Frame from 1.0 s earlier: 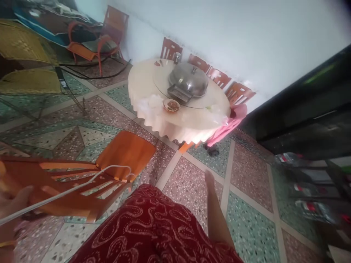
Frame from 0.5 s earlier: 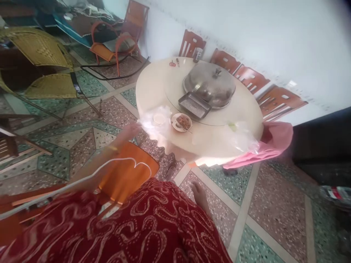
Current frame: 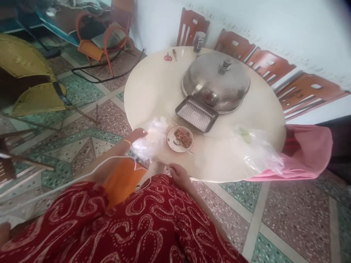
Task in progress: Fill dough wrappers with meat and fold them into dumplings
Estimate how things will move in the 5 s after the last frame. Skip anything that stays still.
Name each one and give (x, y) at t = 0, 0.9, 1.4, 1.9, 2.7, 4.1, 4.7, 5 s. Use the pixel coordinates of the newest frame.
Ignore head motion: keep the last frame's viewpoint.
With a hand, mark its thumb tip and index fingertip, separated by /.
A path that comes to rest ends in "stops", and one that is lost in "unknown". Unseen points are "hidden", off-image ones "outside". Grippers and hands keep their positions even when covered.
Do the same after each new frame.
dark rectangular baking tray: (196, 114) (139, 110) stops
round dough wrapper: hidden hidden hidden hidden hidden (153, 139) (159, 128) (143, 137)
left hand: (152, 129)/(151, 126) (124, 117)/(125, 107) (126, 125)/(119, 113) (152, 143)/(153, 140) (152, 142)/(152, 142) (152, 134)/(151, 135) (149, 127)/(153, 131) (143, 127)/(153, 132)
right hand: (172, 170)/(168, 166) (154, 151)/(152, 146) (154, 152)/(154, 152) (151, 152)/(151, 151) (153, 150)/(153, 149) (155, 137)/(156, 135) (156, 126)/(155, 127) (140, 144)/(140, 142)

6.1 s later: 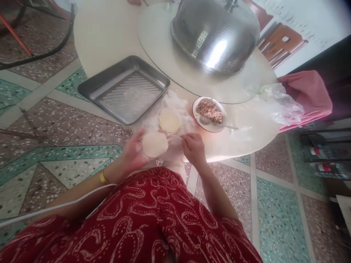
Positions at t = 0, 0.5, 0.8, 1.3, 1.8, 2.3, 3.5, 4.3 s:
round dough wrapper: (155, 144) (147, 146) (159, 148) (193, 154) (191, 149) (187, 147) hidden (189, 150)
metal spoon: (217, 125) (217, 125) (217, 125) (217, 125) (219, 119) (216, 118) (233, 123) (227, 126)
left hand: (146, 128)/(164, 131) (140, 131)/(154, 133) (152, 133)/(169, 136) (196, 140)/(205, 146) (192, 135)/(202, 144) (187, 133)/(198, 140) unknown
right hand: (183, 139)/(178, 137) (178, 139)/(176, 139) (198, 142)/(195, 140) (255, 144)/(250, 140) (234, 122)/(231, 122) (230, 122)/(224, 124) (237, 129)/(229, 126) (233, 132)/(225, 129)

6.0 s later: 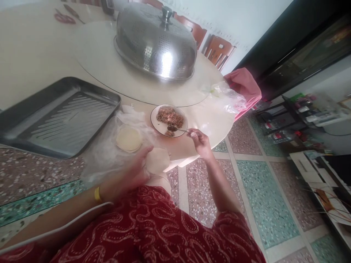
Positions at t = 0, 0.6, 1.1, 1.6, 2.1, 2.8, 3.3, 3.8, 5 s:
round dough wrapper: (157, 161) (161, 146) (157, 149) (155, 148) (155, 148) (157, 147) (167, 162) (173, 170) (174, 158)
metal spoon: (182, 130) (179, 136) (169, 154) (171, 150) (171, 150) (184, 137) (173, 129) stops
small portion of minced meat: (172, 129) (161, 144) (156, 149) (155, 147) (155, 147) (157, 147) (166, 162) (173, 170) (174, 157)
left hand: (156, 147)/(166, 147) (157, 133)/(167, 133) (149, 137)/(165, 137) (146, 136)/(161, 135) (147, 135)/(161, 135) (148, 136)/(160, 135) (163, 146)/(176, 149) (171, 157)/(180, 160) (167, 145)/(180, 145)
right hand: (192, 133)/(188, 133) (195, 136)/(189, 137) (186, 165)/(180, 164) (189, 169)/(183, 164) (192, 171)/(185, 167) (199, 151)/(194, 146) (194, 151)/(189, 149) (176, 161)/(174, 161) (227, 133)/(215, 125)

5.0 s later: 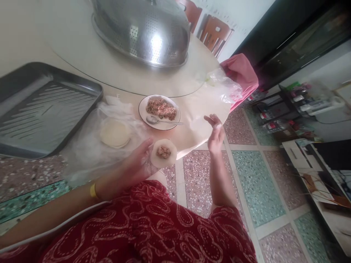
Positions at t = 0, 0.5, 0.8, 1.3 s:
round dough wrapper: (163, 153) (161, 161) (160, 159) (158, 156)
small portion of minced meat: (163, 152) (162, 159) (160, 158) (158, 155)
left hand: (155, 140)/(170, 139) (153, 142)/(172, 146) (148, 140)/(169, 142) (147, 139)/(169, 141)
right hand: (219, 125)/(207, 116) (178, 154)/(159, 141) (183, 154)/(165, 140) (212, 127)/(202, 120)

